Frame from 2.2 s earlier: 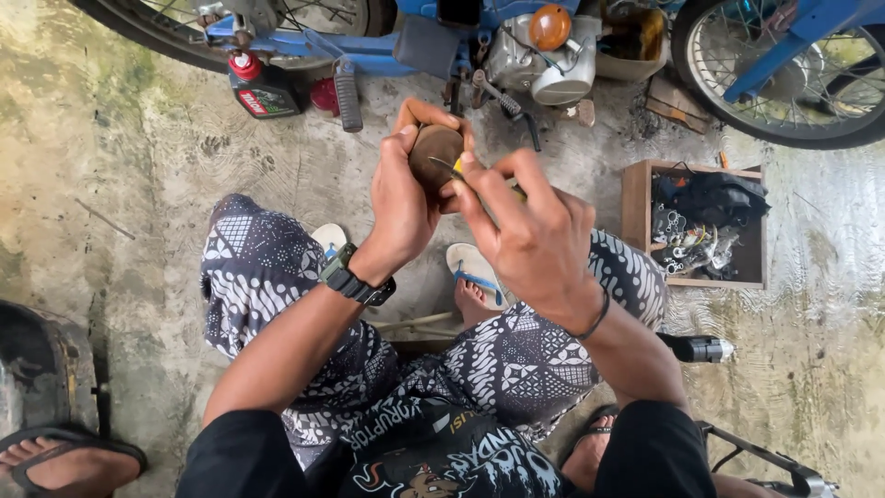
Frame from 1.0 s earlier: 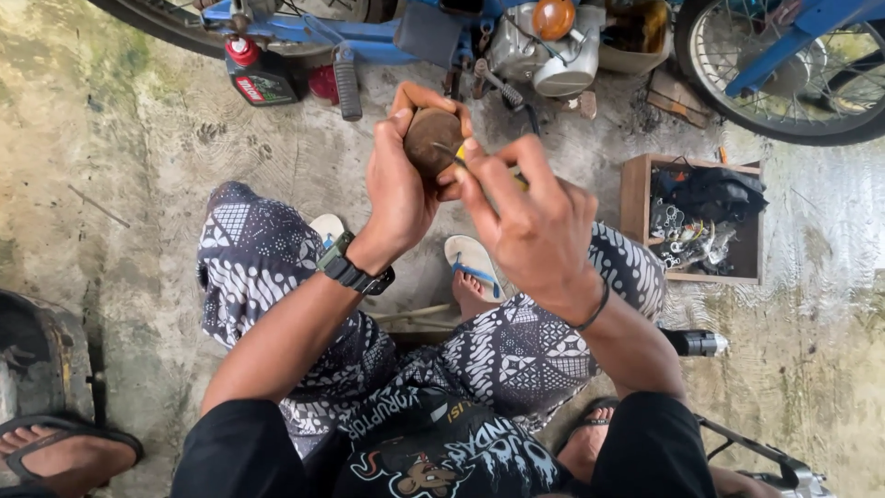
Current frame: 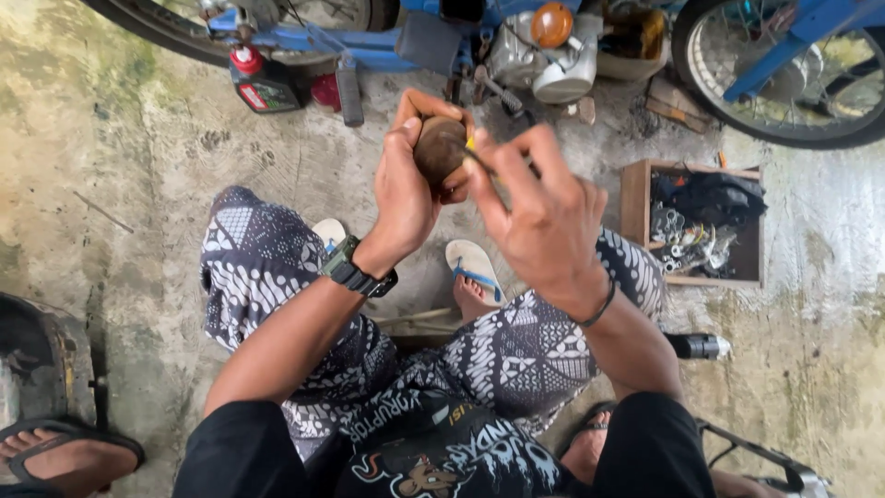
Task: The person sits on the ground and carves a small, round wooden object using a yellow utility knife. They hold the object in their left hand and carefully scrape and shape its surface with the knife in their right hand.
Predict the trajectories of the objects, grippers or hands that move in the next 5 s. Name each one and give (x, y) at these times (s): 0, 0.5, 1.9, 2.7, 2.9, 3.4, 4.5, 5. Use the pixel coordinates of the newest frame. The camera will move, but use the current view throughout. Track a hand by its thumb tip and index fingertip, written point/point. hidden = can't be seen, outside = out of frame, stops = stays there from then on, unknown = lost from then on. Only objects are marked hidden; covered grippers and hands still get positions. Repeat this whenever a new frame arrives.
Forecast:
round brown wooden piece: (441, 147) (440, 146) (434, 145) (437, 166) (434, 160) (432, 185) (430, 167) (418, 208)
yellow utility knife: (491, 152) (482, 162) (481, 164) (542, 157) (563, 144) (519, 167) (473, 196) (465, 233)
left hand: (421, 119)/(451, 124) (419, 117)/(453, 125) (414, 120)/(446, 123) (390, 118)/(439, 131) (465, 152)/(452, 133) (384, 132)/(468, 168) (413, 146)/(444, 142) (393, 183)/(432, 181)
right hand: (465, 161)/(487, 150) (452, 173)/(468, 158) (454, 172)/(471, 162) (516, 156)/(532, 132) (538, 136)/(551, 111) (508, 169)/(488, 144) (453, 194)/(466, 187) (447, 233)/(459, 218)

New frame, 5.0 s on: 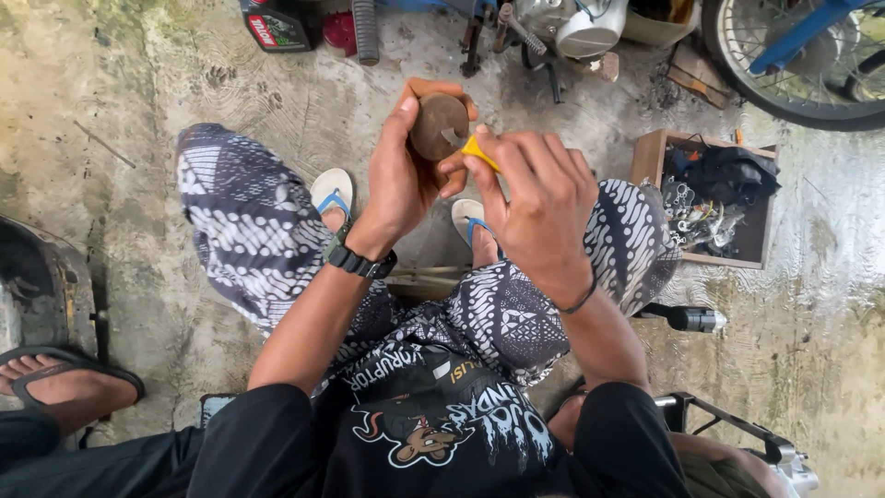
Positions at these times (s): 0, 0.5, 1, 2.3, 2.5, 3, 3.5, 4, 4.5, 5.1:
round brown wooden piece: (440, 126) (430, 221) (445, 221) (435, 213) (434, 219) (443, 226) (442, 216) (441, 217) (438, 219) (432, 217)
yellow utility knife: (487, 156) (482, 271) (497, 277) (489, 254) (489, 267) (496, 276) (492, 266) (495, 264) (492, 264) (481, 268)
left hand: (416, 96)/(457, 99) (390, 198)/(442, 183) (401, 204)/(448, 187) (391, 198)/(438, 182) (393, 204)/(440, 191) (401, 208)/(449, 197) (402, 198)/(446, 186) (401, 200)/(446, 188) (399, 202)/(443, 190) (390, 200)/(439, 188)
right hand: (469, 153)/(481, 141) (451, 274)/(472, 248) (464, 272)/(483, 258) (459, 251)/(484, 239) (459, 267)/(482, 251) (465, 272)/(491, 264) (463, 262)/(488, 255) (464, 264)/(491, 252) (460, 263)/(488, 254) (449, 268)/(473, 258)

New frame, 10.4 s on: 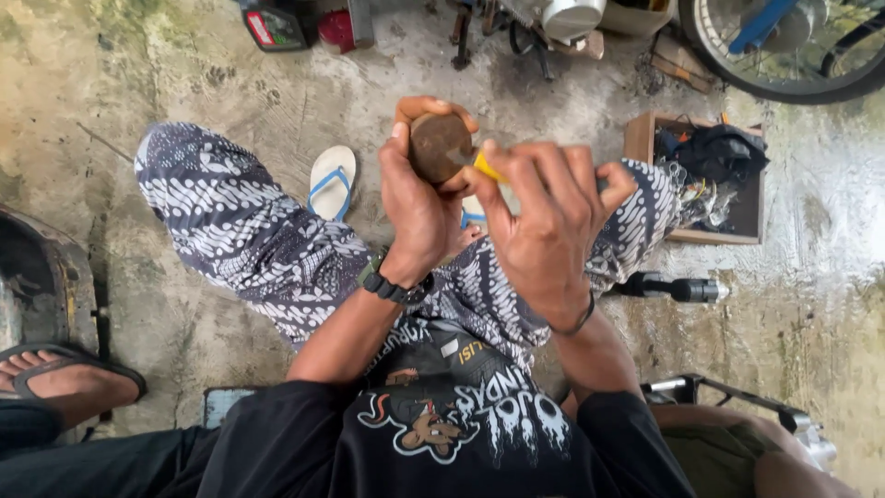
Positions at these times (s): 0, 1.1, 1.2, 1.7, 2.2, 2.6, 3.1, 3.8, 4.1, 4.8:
round brown wooden piece: (440, 147) (438, 150) (437, 153) (430, 152) (437, 158) (432, 155) (427, 162) (428, 155) (425, 154) (424, 120)
yellow utility knife: (494, 167) (490, 162) (490, 160) (487, 163) (489, 163) (485, 163) (480, 157) (484, 168) (480, 156) (477, 131)
left hand: (400, 122)/(445, 119) (402, 122)/(445, 123) (402, 127)/(445, 126) (398, 127)/(436, 127) (402, 133)/(445, 132) (398, 129)/(438, 129) (397, 140)/(434, 136) (398, 133)/(434, 134) (393, 133)/(430, 133) (393, 94)/(430, 100)
right hand: (460, 171)/(489, 158) (458, 157)/(483, 149) (459, 153)/(485, 155) (453, 162)/(480, 151) (457, 160)/(484, 157) (451, 165)/(478, 154) (447, 159)/(471, 144) (449, 171)/(475, 157) (447, 158)/(473, 146) (446, 130)/(470, 124)

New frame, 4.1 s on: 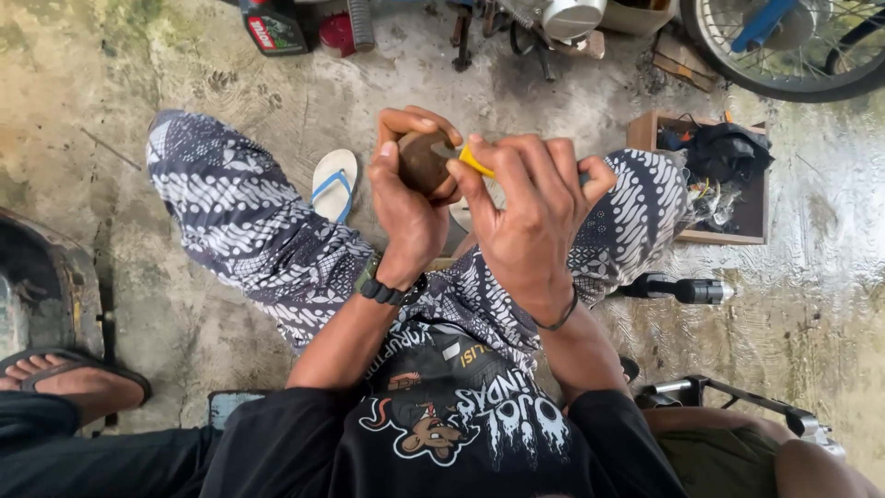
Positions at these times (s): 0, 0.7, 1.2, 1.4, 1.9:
round brown wooden piece: (425, 160) (423, 126) (422, 101) (428, 97) (429, 44)
yellow utility knife: (480, 162) (477, 136) (477, 108) (480, 91) (502, 42)
left hand: (392, 140)/(430, 139) (391, 101)/(429, 106) (392, 76)/(428, 82) (400, 71)/(435, 78) (401, 8)/(429, 14)
right hand: (446, 164)/(473, 152) (445, 136)/(470, 129) (443, 106)/(468, 99) (453, 86)/(473, 87) (467, 30)/(484, 39)

